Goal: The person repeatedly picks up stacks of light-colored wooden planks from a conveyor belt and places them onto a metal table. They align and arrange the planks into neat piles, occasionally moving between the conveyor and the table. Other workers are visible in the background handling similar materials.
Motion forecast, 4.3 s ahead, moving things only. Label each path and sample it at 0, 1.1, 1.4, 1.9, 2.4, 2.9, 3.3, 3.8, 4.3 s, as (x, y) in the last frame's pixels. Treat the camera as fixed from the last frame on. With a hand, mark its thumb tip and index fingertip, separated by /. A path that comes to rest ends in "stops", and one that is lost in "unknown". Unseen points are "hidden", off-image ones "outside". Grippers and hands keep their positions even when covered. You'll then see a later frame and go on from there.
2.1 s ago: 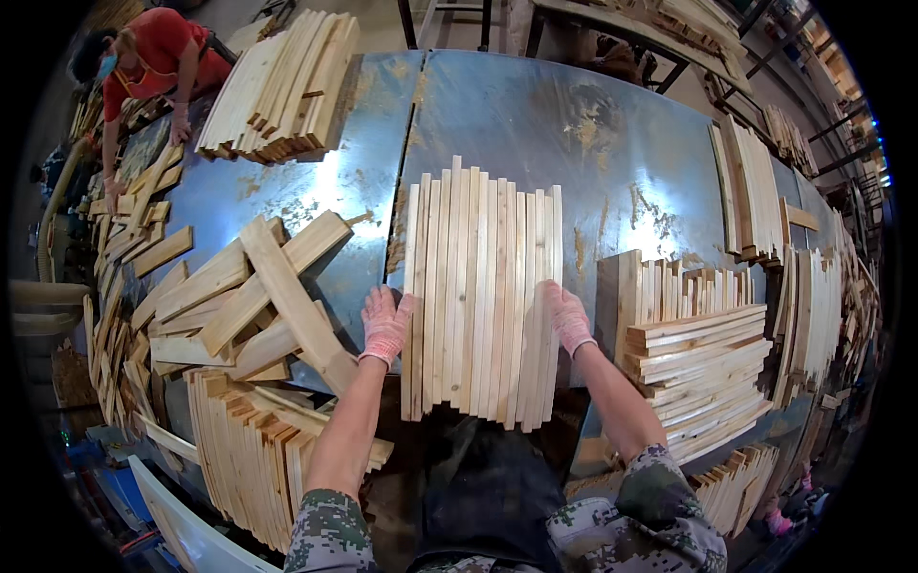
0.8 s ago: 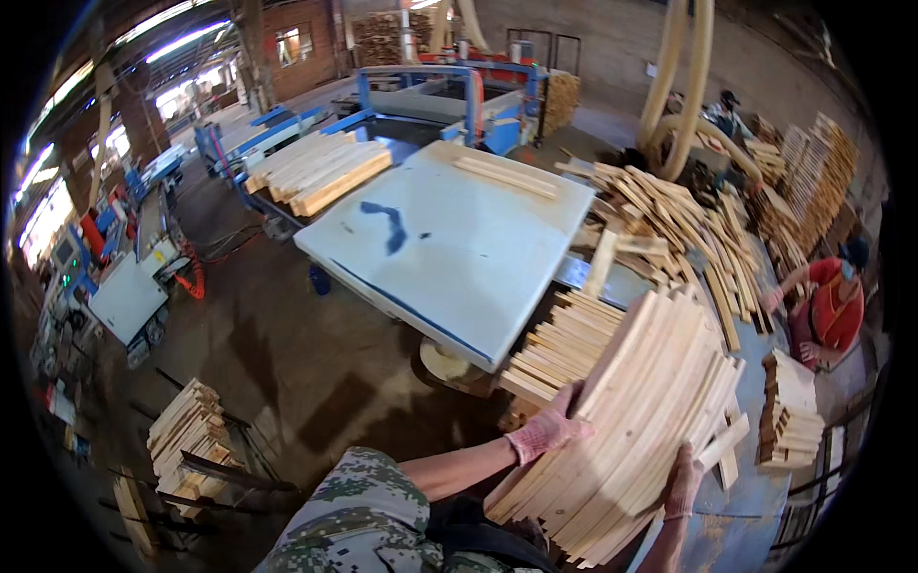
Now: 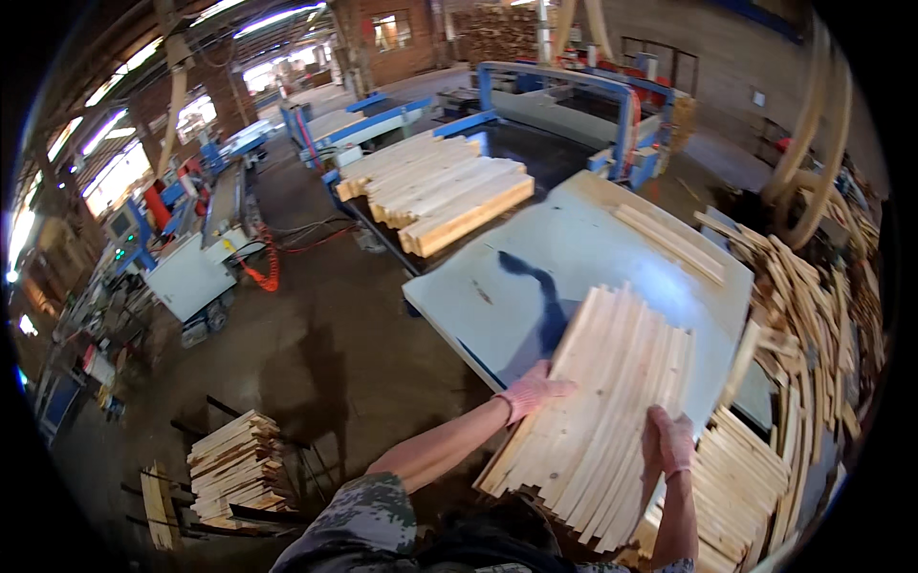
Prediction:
bundle of pale wooden slats: (600, 413) (605, 298) stops
single wooden slat: hidden (560, 281) (572, 263) (549, 274) (507, 244) (503, 238) hidden hidden hidden
wide row of wooden slats: (435, 191) (431, 188) (440, 198) (444, 210) stops
left hand: (576, 386)/(562, 373) (496, 218)/(500, 196) (492, 224)/(500, 198) (417, 202)/(418, 183) (351, 171)/(340, 157) (351, 159)/(343, 148) (348, 190)/(361, 198) (374, 224)/(387, 239) (426, 256)/(446, 269)
right hand: (658, 409)/(665, 413) (589, 296)/(627, 275) (546, 303)/(572, 279) (548, 274)/(571, 253) (506, 235)/(527, 235) (511, 224)/(523, 230) (502, 226)/(513, 234) (480, 266)/(499, 278) (630, 340)/(663, 355)

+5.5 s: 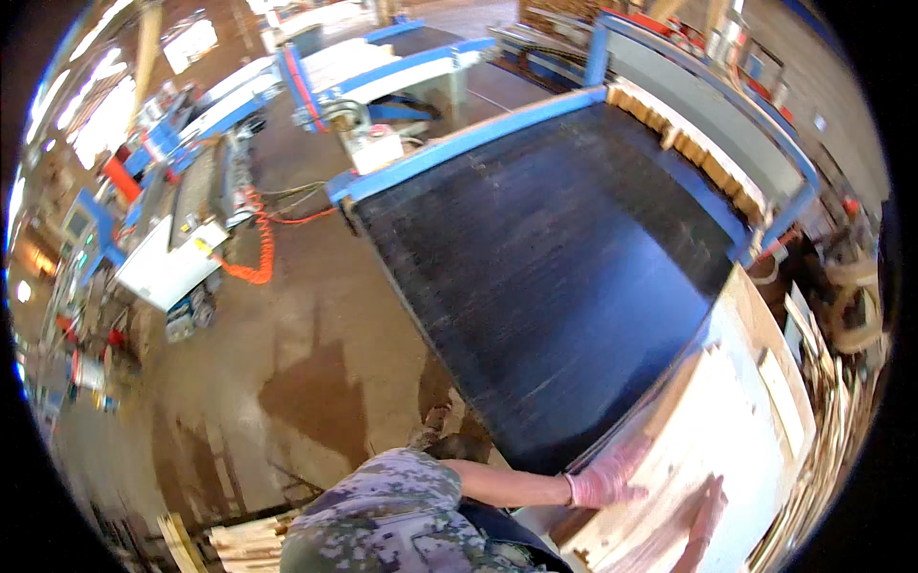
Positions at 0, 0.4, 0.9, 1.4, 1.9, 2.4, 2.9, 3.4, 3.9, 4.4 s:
bundle of pale wooden slats: (674, 466) (587, 363) (457, 190) (487, 188) hidden hidden hidden hidden hidden hidden
left hand: (644, 492)/(648, 437) (565, 360)/(568, 300) (462, 196)/(450, 169) (454, 174)/(447, 157) outside/(498, 570) (474, 501)/(471, 492) outside outside outside outside
right hand: (720, 476)/(706, 486) (649, 394)/(645, 411) (510, 213)/(514, 213) (443, 320)/(448, 317) (433, 570)/(428, 564) outside outside outside unknown

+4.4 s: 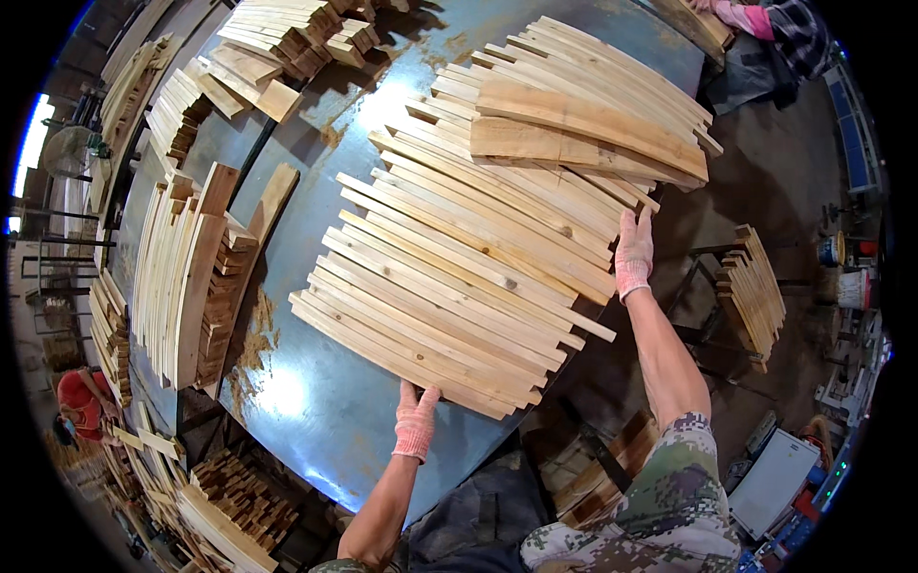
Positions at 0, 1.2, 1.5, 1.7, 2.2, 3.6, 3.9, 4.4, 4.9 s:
broad bundle of uneven wooden slats: (452, 286) (382, 366) (382, 430) (376, 471) (373, 507) outside outside outside outside
left hand: (433, 387)/(414, 368) (317, 410)/(315, 397) (334, 447)/(319, 429) (335, 483)/(330, 458) (351, 514)/(355, 495) outside outside outside outside
right hand: (624, 212)/(645, 207) (483, 277)/(485, 256) (492, 362)/(482, 355) (490, 415)/(479, 405) (473, 453)/(464, 443) outside outside outside outside

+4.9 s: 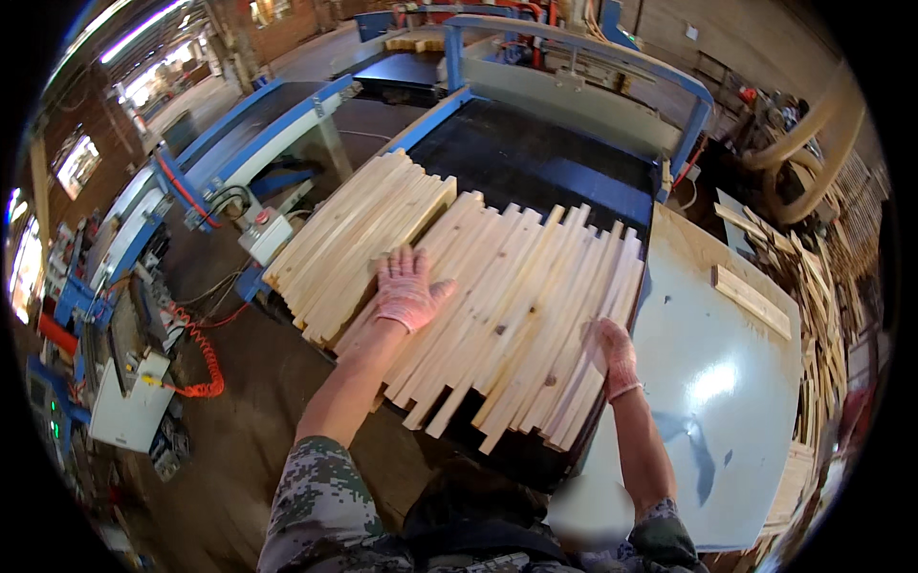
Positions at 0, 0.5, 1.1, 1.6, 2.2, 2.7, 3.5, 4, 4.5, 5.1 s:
broad bundle of uneven wooden slats: (502, 315) (500, 304) (542, 322) (648, 374) hidden hidden hidden hidden hidden hidden
left hand: (455, 283)/(424, 247) (436, 268)/(408, 234) (483, 289)/(484, 275) (613, 562)/(611, 554) (646, 556)/(633, 547) (701, 567)/(702, 563) outside/(721, 571) (769, 555)/(766, 552) unknown
right hand: (609, 323)/(605, 320) (584, 321)/(598, 327) (523, 518)/(507, 511) outside outside outside unknown

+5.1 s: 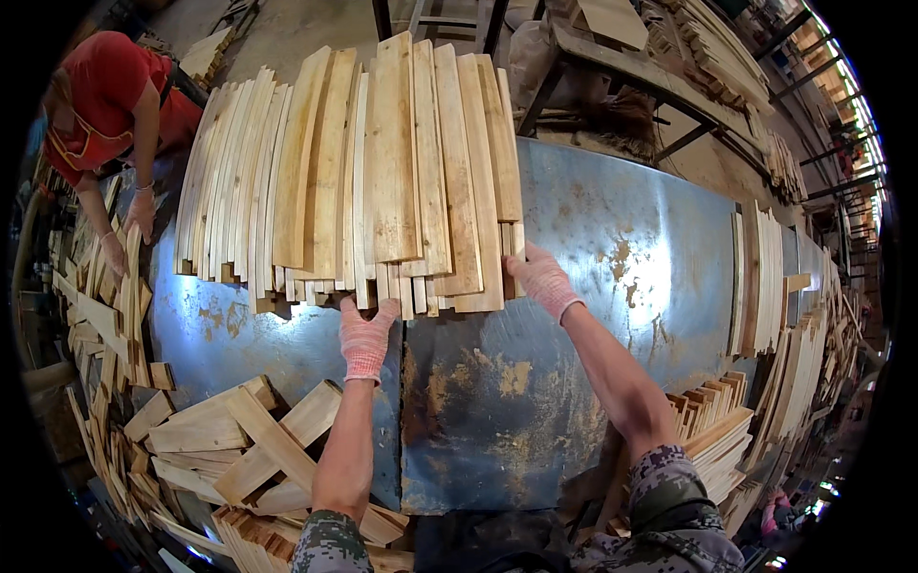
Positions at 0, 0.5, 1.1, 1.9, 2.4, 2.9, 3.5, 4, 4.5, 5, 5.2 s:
stack of wooden slats and boards: (445, 175) (445, 179) (458, 223) (505, 449) (511, 458) (515, 462) (512, 461) stops
few narrow wooden slats: hidden hidden hidden hidden hidden (482, 458) (478, 471) (479, 465) (465, 468) (684, 427) (707, 405)
few long wooden boards: hidden hidden hidden hidden hidden (500, 456) (496, 460) (503, 458) (509, 472) (679, 513) (686, 529)
left hand: (396, 303)/(368, 295) (399, 272)/(371, 258) (433, 281)/(380, 264) (462, 497)/(421, 468) (510, 509)/(464, 485) (492, 524)/(465, 484) (491, 524)/(457, 487) (497, 520)/(463, 480) (476, 509)/(465, 488) (633, 469)/(640, 440) (681, 423)/(685, 396)
right hand: (508, 257)/(511, 243) (520, 248)/(524, 221) (524, 297)/(538, 272) (539, 506)/(555, 474) (542, 499)/(561, 468) (513, 511)/(520, 495) (510, 501)/(531, 464) (487, 502)/(533, 453) (506, 503)/(548, 460) (684, 554)/(703, 509) (688, 559)/(701, 537)

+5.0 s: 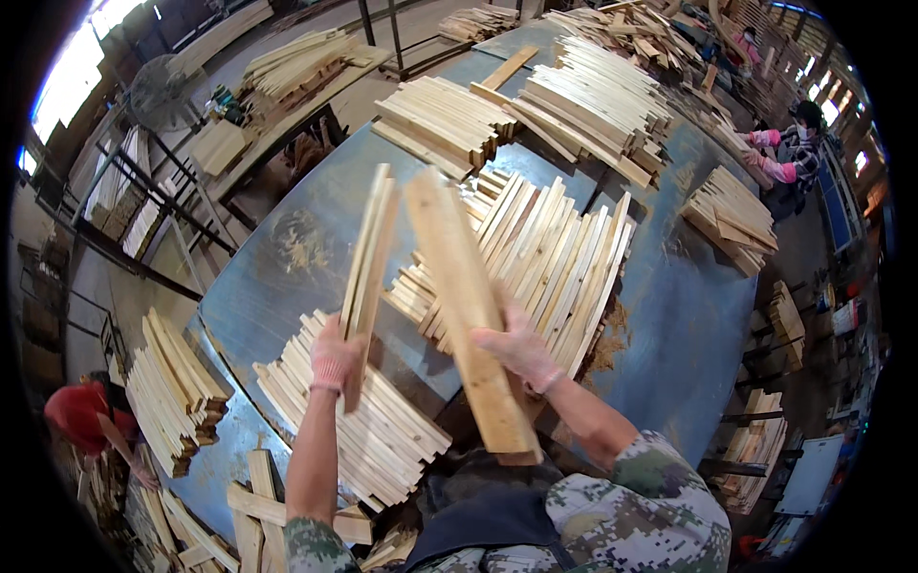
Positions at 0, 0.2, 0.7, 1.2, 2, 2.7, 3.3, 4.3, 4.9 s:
stack of wooden slats and boards: (356, 413) (356, 413) (356, 413) (356, 413) (356, 413) (356, 413) (356, 413) (356, 403) (328, 547)
few narrow wooden slats: (367, 279) (424, 237) (446, 247) hidden hidden hidden hidden hidden hidden
few long wooden boards: (470, 315) (574, 304) (569, 301) (428, 437) outside outside stops
left hand: (360, 339)/(347, 321) (409, 272)/(395, 257) (434, 273)/(407, 260) (459, 474)/(452, 470) outside outside outside/(456, 570) (348, 438)/(317, 432) outside
right hand: (471, 339)/(483, 286) (585, 322)/(605, 286) (592, 319)/(598, 279) (468, 451)/(416, 417) outside (477, 565)/(448, 559) (443, 502)/(416, 480) (373, 345)/(378, 356) (279, 480)/(288, 479)

